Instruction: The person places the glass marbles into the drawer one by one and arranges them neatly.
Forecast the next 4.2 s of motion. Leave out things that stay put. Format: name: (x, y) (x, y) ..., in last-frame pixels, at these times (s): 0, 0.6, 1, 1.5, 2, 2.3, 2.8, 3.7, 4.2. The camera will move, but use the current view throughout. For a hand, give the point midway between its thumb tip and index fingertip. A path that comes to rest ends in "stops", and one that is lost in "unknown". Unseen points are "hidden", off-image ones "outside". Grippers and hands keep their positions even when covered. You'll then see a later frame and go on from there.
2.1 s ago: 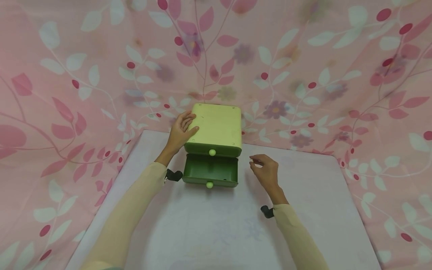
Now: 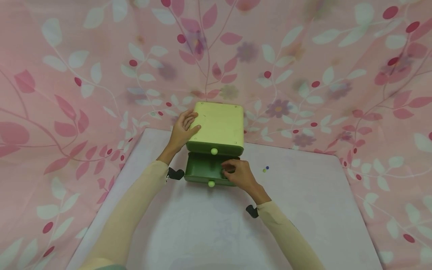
right hand: (221, 170) (221, 171) (221, 172) (220, 173) (221, 173) (221, 171) (234, 165) (264, 161) (269, 167)

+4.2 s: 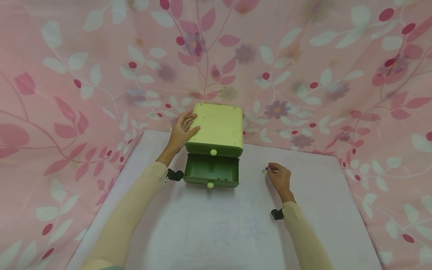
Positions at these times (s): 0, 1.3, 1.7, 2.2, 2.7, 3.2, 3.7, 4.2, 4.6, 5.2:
blue glass marble: (267, 169) (267, 168) (267, 168) (265, 162) (256, 161) (248, 160) (241, 159) (229, 166) (225, 168) hidden
right hand: (268, 168) (266, 168) (266, 167) (263, 160) (255, 158) (247, 158) (241, 159) (228, 166) (223, 168) (222, 172)

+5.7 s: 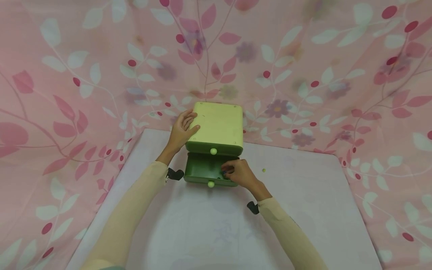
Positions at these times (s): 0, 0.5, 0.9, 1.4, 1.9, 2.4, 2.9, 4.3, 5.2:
right hand: (222, 173) (222, 173) (222, 174) (222, 173) (221, 173) (222, 172) (235, 165) (263, 169) (262, 166)

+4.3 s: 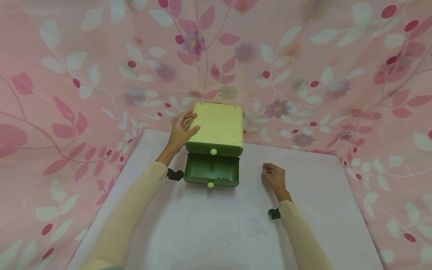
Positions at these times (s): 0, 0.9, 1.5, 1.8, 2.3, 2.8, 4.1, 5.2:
yellow glass marble: (264, 170) (261, 167) (255, 163) (249, 163) (240, 164) (233, 169) (229, 174) hidden
right hand: (263, 169) (262, 166) (254, 159) (248, 159) (239, 163) (230, 168) (226, 173) (226, 173)

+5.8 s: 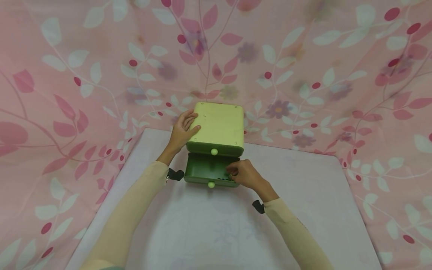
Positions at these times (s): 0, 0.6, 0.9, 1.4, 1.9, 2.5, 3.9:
right hand: (228, 175) (226, 173) (225, 171) (213, 191) (206, 196) (207, 190) (209, 173)

